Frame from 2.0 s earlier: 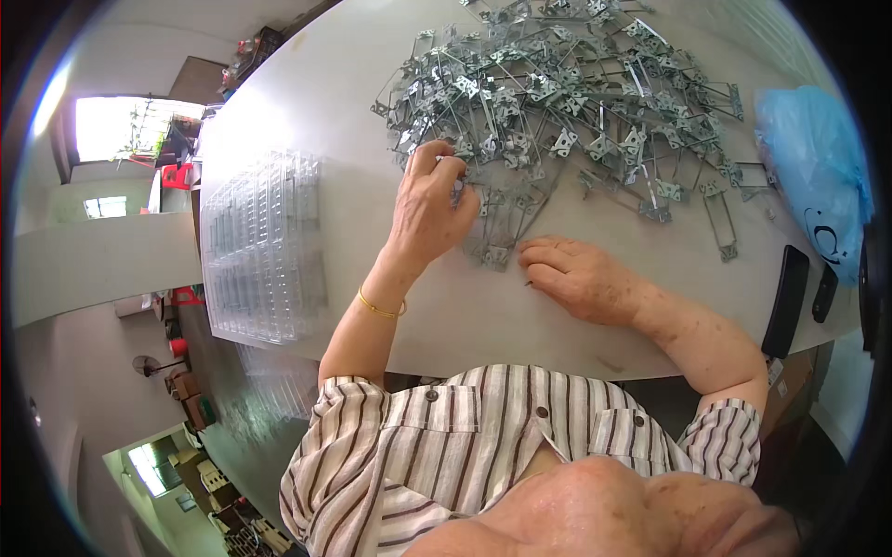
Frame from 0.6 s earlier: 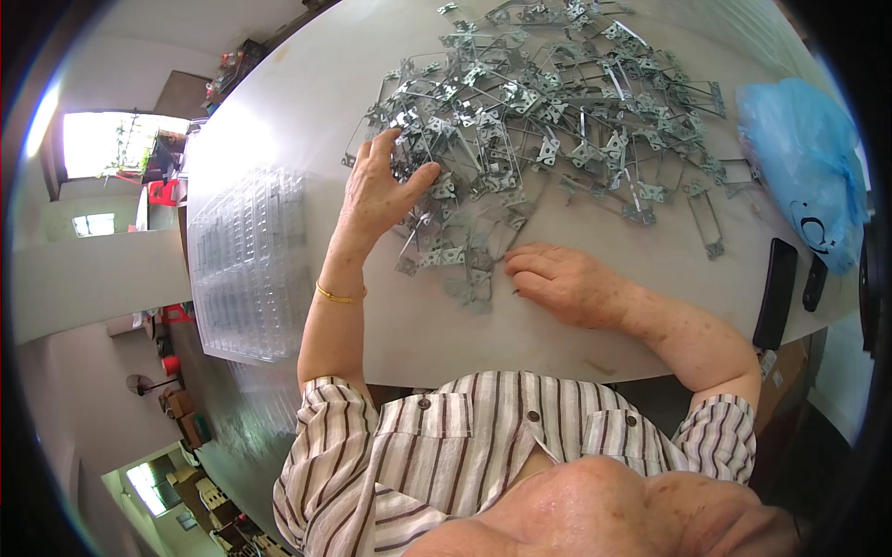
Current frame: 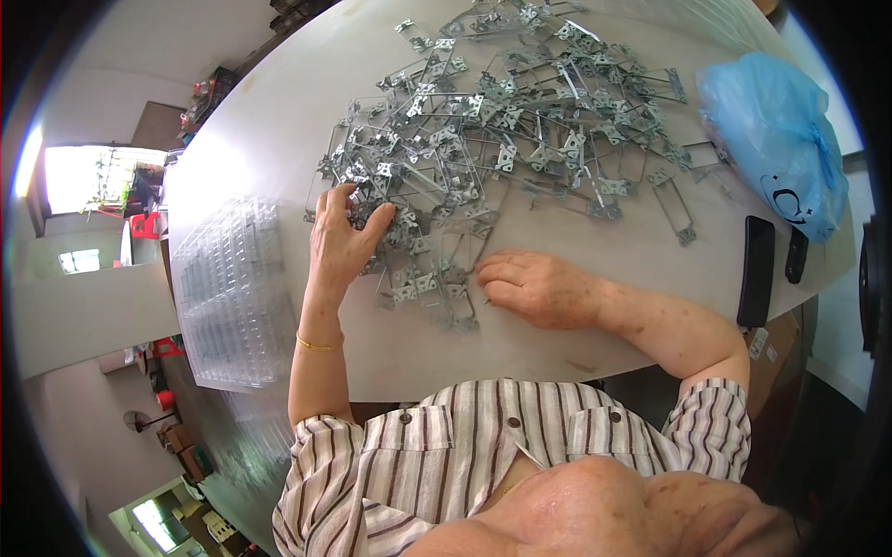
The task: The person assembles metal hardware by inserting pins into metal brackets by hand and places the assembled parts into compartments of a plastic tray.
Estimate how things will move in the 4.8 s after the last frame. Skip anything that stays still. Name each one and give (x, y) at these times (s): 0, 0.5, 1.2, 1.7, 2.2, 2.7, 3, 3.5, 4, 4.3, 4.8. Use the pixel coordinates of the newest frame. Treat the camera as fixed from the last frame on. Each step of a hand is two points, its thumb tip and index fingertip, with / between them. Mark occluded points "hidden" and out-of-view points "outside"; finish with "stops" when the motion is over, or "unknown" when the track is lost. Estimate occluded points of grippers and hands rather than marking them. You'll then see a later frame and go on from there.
small metal pin: (488, 302) (486, 304) hidden hidden (500, 301) (516, 278) hidden hidden hidden (469, 316) (464, 327)
left hand: (389, 209)/(353, 190) (385, 194)/(359, 190) (519, 186)/(523, 147) (499, 234)/(509, 197) (380, 241)/(360, 217) (397, 244)/(389, 222) (393, 229)/(379, 210) (434, 222)/(424, 199) (433, 212)/(427, 187) (382, 187)/(376, 164) (399, 188)/(405, 155)
right hand: (505, 299)/(497, 289) (504, 300)/(499, 293) (509, 314)/(497, 308) (507, 321)/(506, 315) (510, 304)/(505, 301) (522, 278)/(518, 274) (504, 291)/(499, 290) (490, 292)/(483, 290) (516, 272)/(508, 268) (483, 309)/(478, 307) (478, 324)/(473, 319)

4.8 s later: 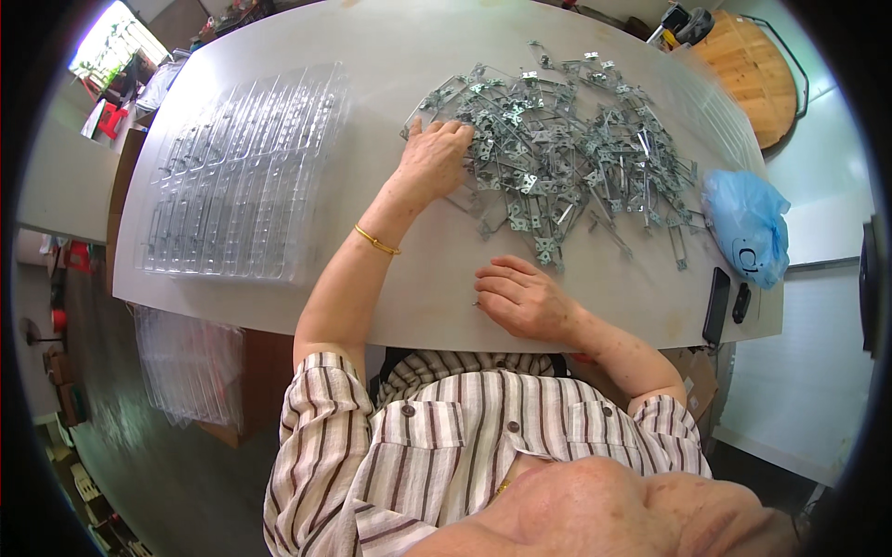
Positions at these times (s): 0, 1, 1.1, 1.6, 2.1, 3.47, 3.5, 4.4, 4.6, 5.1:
metal bracket: hidden hidden hidden (469, 162) (469, 176) (490, 182) (490, 182) (501, 186) (501, 188) (503, 204)
small metal pin: (478, 305) (481, 288) (481, 288) (494, 267) (536, 194) (521, 144) (521, 145) (518, 156) stops
left hand: (448, 154)/(467, 129) (445, 165)/(463, 149) (447, 167)/(465, 149) (467, 166)/(469, 152) (476, 138)/(487, 158) (481, 163)/(501, 178) (482, 164)/(502, 179) (502, 189)/(506, 192) (500, 195)/(504, 193) (507, 204)/(511, 206)
right hand: (492, 305)/(491, 299) (493, 288)/(495, 283) (493, 288)/(495, 283) (498, 270)/(503, 263) (537, 207)/(544, 198) (535, 157)/(537, 150) (536, 158)/(538, 151) (534, 152)/(519, 158) (529, 159)/(517, 166) (547, 143)/(548, 148)

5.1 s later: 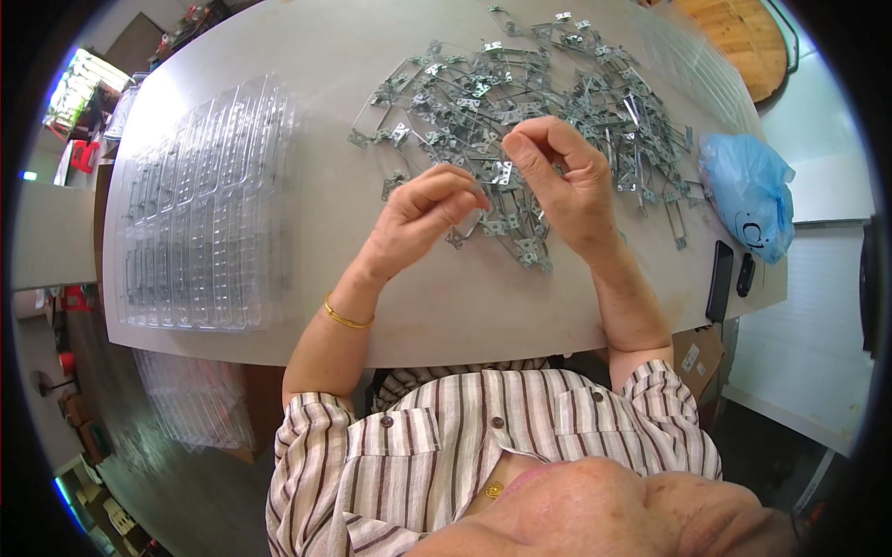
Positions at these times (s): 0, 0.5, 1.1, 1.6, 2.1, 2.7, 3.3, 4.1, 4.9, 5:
metal bracket: (471, 203) (437, 184) (452, 180) (470, 192) (481, 219) (448, 199) (455, 207) (405, 156) (439, 197) (443, 198)
small metal pin: (483, 155) (488, 150) (489, 153) (488, 178) (486, 168) (483, 156) (467, 169) (472, 191) (488, 168) (489, 166)
left hand: (474, 204)/(480, 204) (422, 163)/(451, 176) (446, 179)/(465, 188) (464, 207)/(476, 210) (474, 224)/(482, 235) (435, 179)/(456, 199) (448, 198)/(469, 204) (414, 180)/(412, 125) (417, 161)/(449, 179) (425, 165)/(447, 193)
right hand: (511, 138)/(514, 142) (500, 159)/(502, 155) (502, 162)/(501, 148) (498, 158)/(484, 173) (509, 148)/(514, 158) (502, 160)/(509, 150) (484, 176)/(500, 182) (486, 180)/(492, 184) (493, 182)/(505, 180) (493, 178)/(503, 172)

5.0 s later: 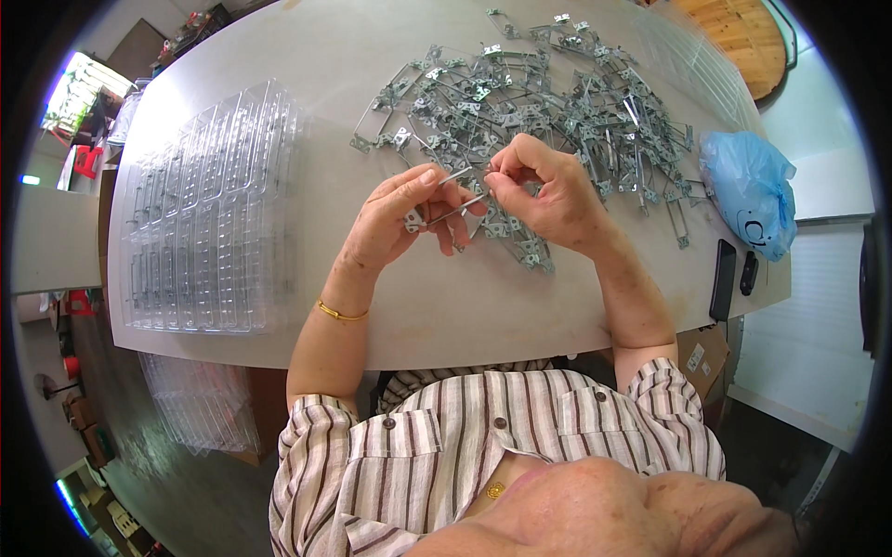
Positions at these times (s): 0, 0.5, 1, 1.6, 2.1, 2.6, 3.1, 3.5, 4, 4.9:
metal bracket: (445, 201) (443, 192) (451, 189) (466, 199) (438, 190) (439, 187) (443, 184) (460, 191) (468, 207) (438, 188)
small metal pin: (489, 168) (490, 149) (479, 167) (478, 172) (480, 161) (481, 151) (485, 154) (483, 162) (481, 162) (476, 163)
left hand: (426, 168)/(448, 195) (428, 170)/(451, 192) (441, 179)/(464, 188) (467, 210)/(474, 207) (436, 182)/(456, 191) (425, 175)/(452, 173) (432, 181)/(451, 194) (451, 200)/(462, 209) (459, 219)/(468, 231) (430, 179)/(453, 190)
right hand: (493, 180)/(503, 174) (506, 161)/(514, 153) (491, 166)/(513, 173) (489, 167)/(488, 176) (504, 152)/(501, 149) (497, 163)/(495, 159) (493, 157)/(485, 150) (497, 148)/(483, 162) (512, 147)/(514, 153) (488, 170)/(506, 177)

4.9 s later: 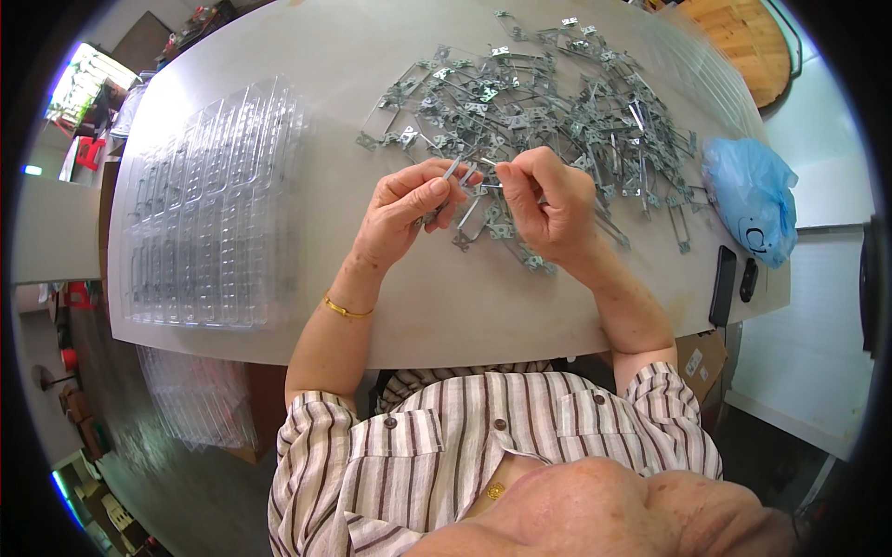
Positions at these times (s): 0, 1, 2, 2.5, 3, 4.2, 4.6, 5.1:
metal bracket: (449, 187) (496, 168) (490, 188) (514, 204) (260, 247) (199, 167) hidden hidden
small metal pin: (488, 163) (535, 134) (527, 142) (548, 135) (430, 248) hidden hidden hidden
left hand: (441, 177)/(464, 188) (435, 168)/(457, 153) (464, 187)/(476, 185) (483, 237)/(490, 222) (250, 244)/(250, 235) (197, 172)/(201, 169) (176, 169)/(175, 155) (401, 206)/(408, 193)
right hand: (499, 170)/(516, 177) (556, 142)/(549, 136) (553, 143)/(544, 139) (574, 137)/(560, 132) (456, 230)/(461, 232) (416, 300)/(420, 293) (407, 298)/(411, 287) (417, 328)/(420, 317)

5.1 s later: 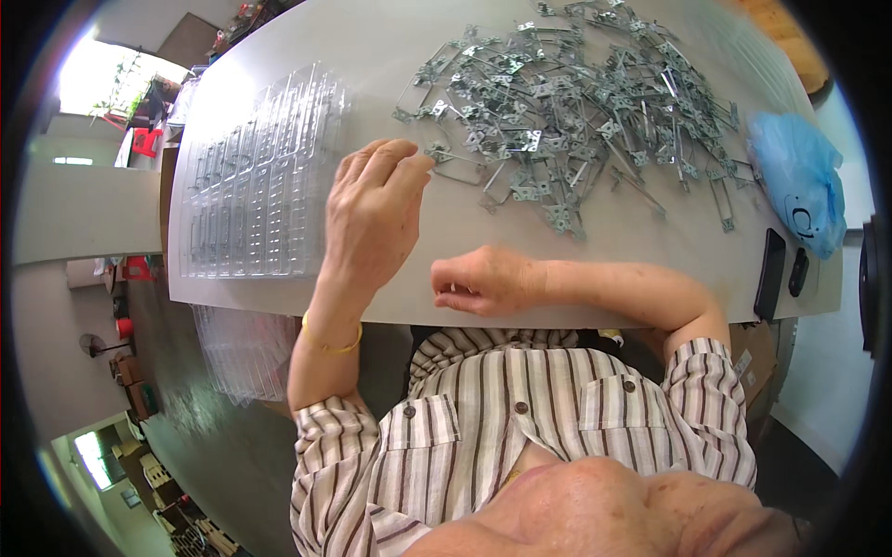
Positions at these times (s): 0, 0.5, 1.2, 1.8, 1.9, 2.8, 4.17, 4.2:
metal bracket: (456, 166) (459, 175) (483, 156) (535, 87) (538, 83) (537, 101) (496, 82) (496, 83)
small metal pin: hidden hidden hidden (591, 15) (586, 15) (561, 43) (607, 29) (603, 31)
left hand: (419, 177)/(424, 163) (439, 162)/(452, 150) (472, 138)/(482, 145) (515, 56)/(524, 76) (516, 54)/(525, 74) (525, 78)/(533, 102) (474, 51)/(491, 78) (471, 48)/(489, 75)
right hand: (445, 305)/(449, 293) (463, 304)/(469, 293) (470, 306)/(472, 297) (614, 36)/(629, 22) (608, 35)/(623, 21) (583, 64)/(594, 52) (629, 51)/(622, 30) (630, 52)/(623, 31)

